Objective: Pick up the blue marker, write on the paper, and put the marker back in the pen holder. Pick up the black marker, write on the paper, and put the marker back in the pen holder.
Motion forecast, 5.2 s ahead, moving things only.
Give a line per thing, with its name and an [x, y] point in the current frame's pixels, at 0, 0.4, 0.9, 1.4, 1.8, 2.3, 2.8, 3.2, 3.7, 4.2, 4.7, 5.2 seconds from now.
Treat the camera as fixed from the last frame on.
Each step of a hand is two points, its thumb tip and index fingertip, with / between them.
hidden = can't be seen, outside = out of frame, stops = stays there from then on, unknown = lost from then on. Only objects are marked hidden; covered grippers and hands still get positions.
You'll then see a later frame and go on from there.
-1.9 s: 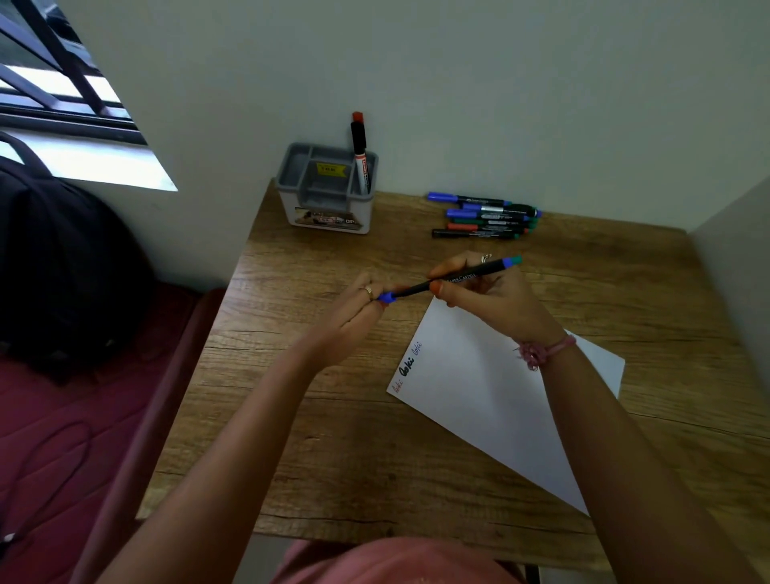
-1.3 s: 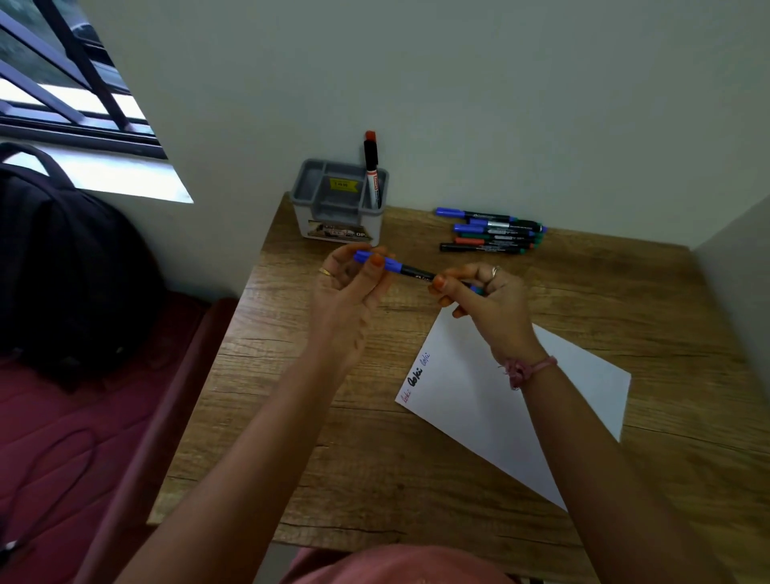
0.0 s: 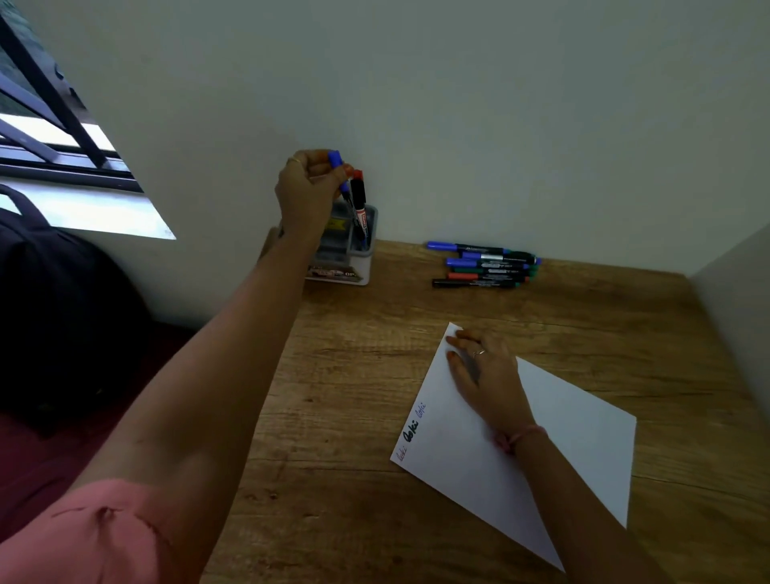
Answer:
blue marker: [349, 196] [358, 214] stops
black marker: [475, 283] [475, 283] [475, 283] [479, 288] [482, 302] [505, 315] [544, 325] [493, 386] [474, 367] stops
left hand: [347, 168]/[331, 160] [364, 198]/[341, 183] [434, 239]/[430, 233] [440, 287]/[436, 277] [447, 309]/[448, 302] [488, 333]/[497, 357] [441, 340]/[423, 319] [432, 366]/[419, 353] [431, 374]/[434, 350] stops
right hand: [452, 355]/[450, 337] [453, 354]/[450, 337] [453, 354]/[451, 336] [453, 354]/[450, 336] [458, 339]/[459, 321] [487, 309]/[481, 331] [517, 320]/[526, 324] [462, 383]/[447, 377] [439, 387]/[433, 383] stops

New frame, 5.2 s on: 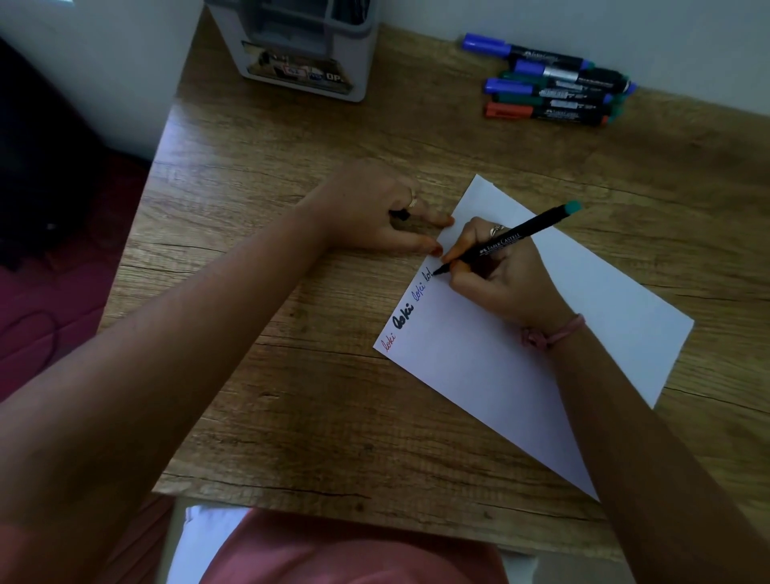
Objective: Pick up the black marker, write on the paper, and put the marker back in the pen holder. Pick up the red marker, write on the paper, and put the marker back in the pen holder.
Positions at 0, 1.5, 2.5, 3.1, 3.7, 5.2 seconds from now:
black marker: [507, 238] [529, 213] [515, 235] [477, 160] outside outside
left hand: [438, 238]/[451, 211] [410, 173]/[435, 163] [445, 226]/[439, 175] [428, 85]/[399, 23] outside [502, 89]/[512, 65]
right hand: [448, 262]/[441, 258] [490, 223]/[471, 216] [508, 237]/[489, 204] [510, 190]/[498, 185] [467, 200]/[479, 171] [483, 214]/[477, 189]

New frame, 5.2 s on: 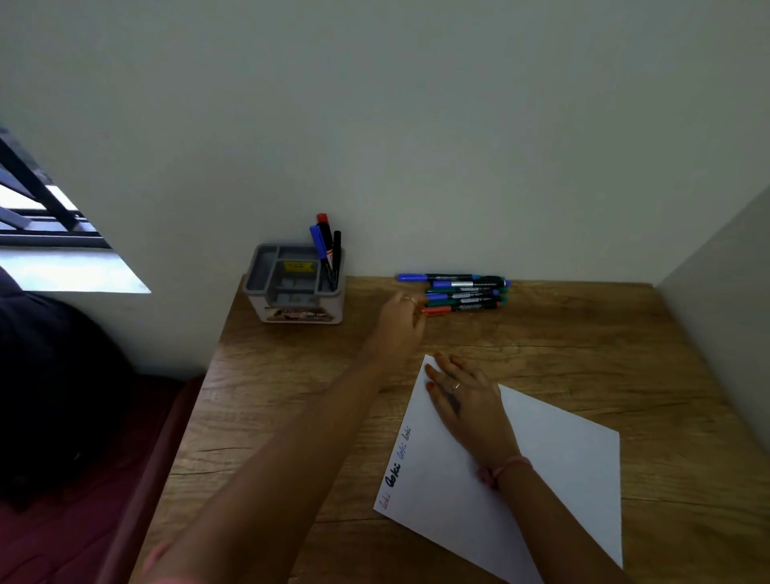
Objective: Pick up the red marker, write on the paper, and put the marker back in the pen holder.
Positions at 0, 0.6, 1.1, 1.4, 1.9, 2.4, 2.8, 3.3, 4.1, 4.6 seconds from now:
red marker: [462, 308] [463, 321] [487, 370] [474, 368] [484, 381] [479, 384] [490, 372] [470, 413] [452, 390] [454, 387]
left hand: [423, 306]/[426, 292] [434, 330]/[431, 317] [449, 388]/[455, 394] [458, 398]/[472, 405] [470, 405]/[483, 385] [475, 412]/[485, 398] [412, 404]/[395, 373] [418, 398]/[420, 367] [414, 385]/[418, 366] [413, 386]/[417, 369]
right hand: [433, 382]/[427, 364] [432, 381]/[429, 364] [479, 348]/[451, 349] [476, 370]/[449, 362] [491, 377]/[453, 380] [484, 381]/[449, 382] [483, 360]/[483, 367] [444, 411]/[430, 412] [422, 413]/[421, 410] [424, 412]/[421, 410]

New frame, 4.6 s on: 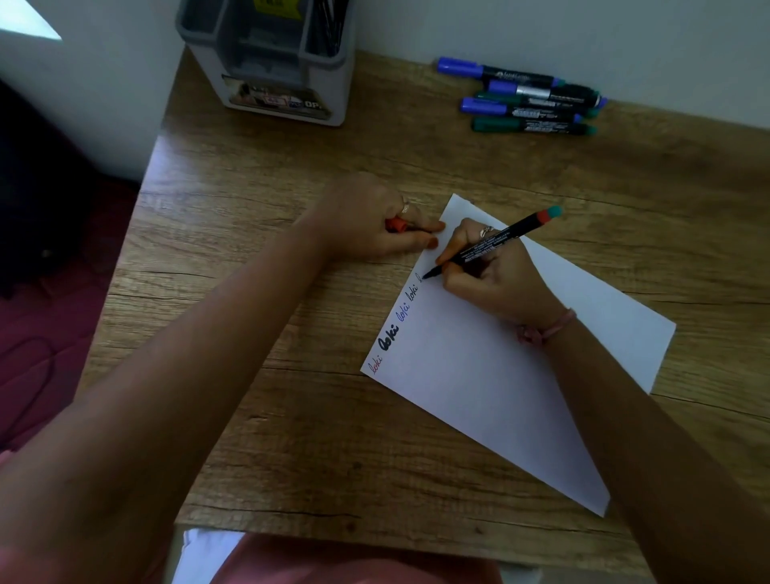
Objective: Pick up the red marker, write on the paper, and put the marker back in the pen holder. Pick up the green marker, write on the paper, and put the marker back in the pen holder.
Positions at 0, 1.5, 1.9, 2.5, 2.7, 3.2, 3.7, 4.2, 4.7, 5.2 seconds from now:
red marker: [492, 242] [498, 235] [508, 224] [529, 196] [521, 194] [437, 239] [386, 146] [298, 27] outside outside
left hand: [433, 233]/[440, 211] [432, 232]/[441, 213] [438, 235]/[430, 219] [390, 224]/[407, 222] [386, 226]/[405, 224] [363, 226]/[379, 183] [318, 76]/[298, 16] outside outside outside
right hand: [442, 267]/[438, 264] [444, 252]/[442, 253] [453, 242]/[451, 242] [484, 202]/[483, 194] [476, 199]/[481, 198] [428, 239]/[391, 213] [415, 167]/[408, 172] [451, 208]/[460, 192] [466, 248]/[472, 217] [468, 249]/[475, 215]

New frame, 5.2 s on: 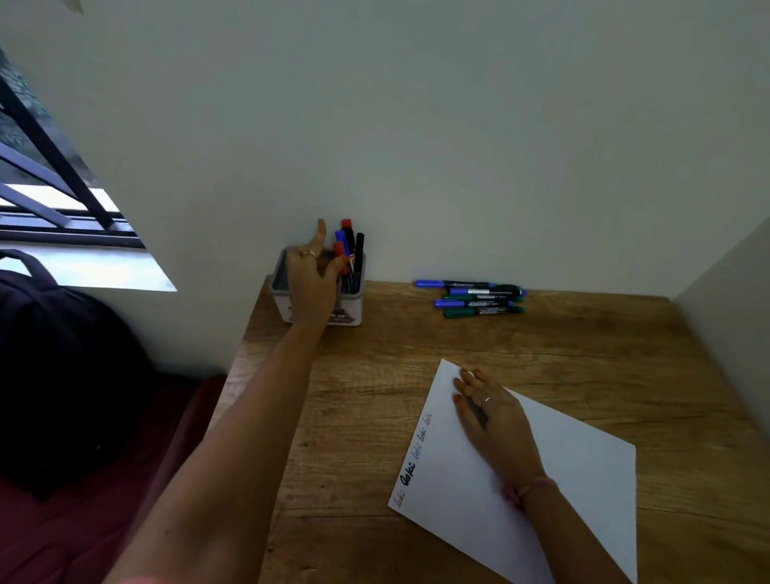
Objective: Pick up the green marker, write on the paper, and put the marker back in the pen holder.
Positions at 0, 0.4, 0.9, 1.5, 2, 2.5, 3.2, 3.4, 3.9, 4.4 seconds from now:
green marker: [482, 312] [482, 312] [490, 312] [492, 356] [486, 347] [503, 357] [478, 375] [475, 378] stops
left hand: [339, 257]/[317, 224] [444, 323]/[448, 311] [471, 311]/[467, 298] [448, 355]/[458, 368] [459, 347]/[480, 371] [412, 356]/[412, 342] [433, 388]/[436, 368] [431, 387]/[436, 368] stops
right hand: [458, 398]/[457, 372] [458, 393]/[456, 373] [461, 392]/[455, 377] [483, 367]/[471, 370] [461, 353]/[453, 359] [483, 358]/[481, 359] [443, 397]/[439, 390] stops

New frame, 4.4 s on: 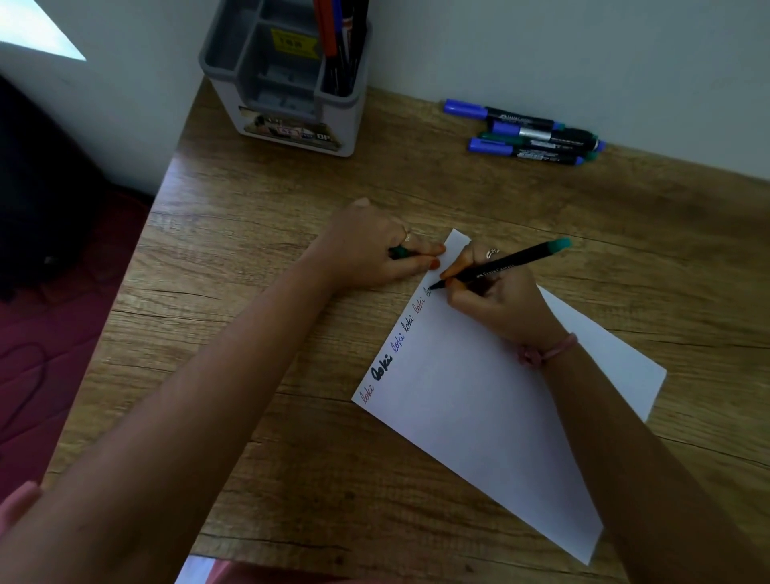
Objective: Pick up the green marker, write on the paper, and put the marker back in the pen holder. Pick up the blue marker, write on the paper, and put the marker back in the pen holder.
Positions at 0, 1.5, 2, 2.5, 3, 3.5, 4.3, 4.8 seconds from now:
green marker: [500, 264] [524, 244] [553, 246] [478, 273] [398, 259] [285, 146] outside outside
left hand: [435, 257]/[446, 236] [425, 231]/[436, 213] [396, 258]/[408, 238] [403, 261]/[395, 220] [339, 186]/[336, 124] [230, 83]/[208, 36] outside outside
right hand: [448, 279]/[445, 274] [467, 255]/[467, 255] [510, 237]/[501, 233] [455, 280]/[449, 256] [412, 252]/[384, 248] [411, 266]/[430, 222] [441, 275]/[442, 230] [440, 276]/[442, 229]

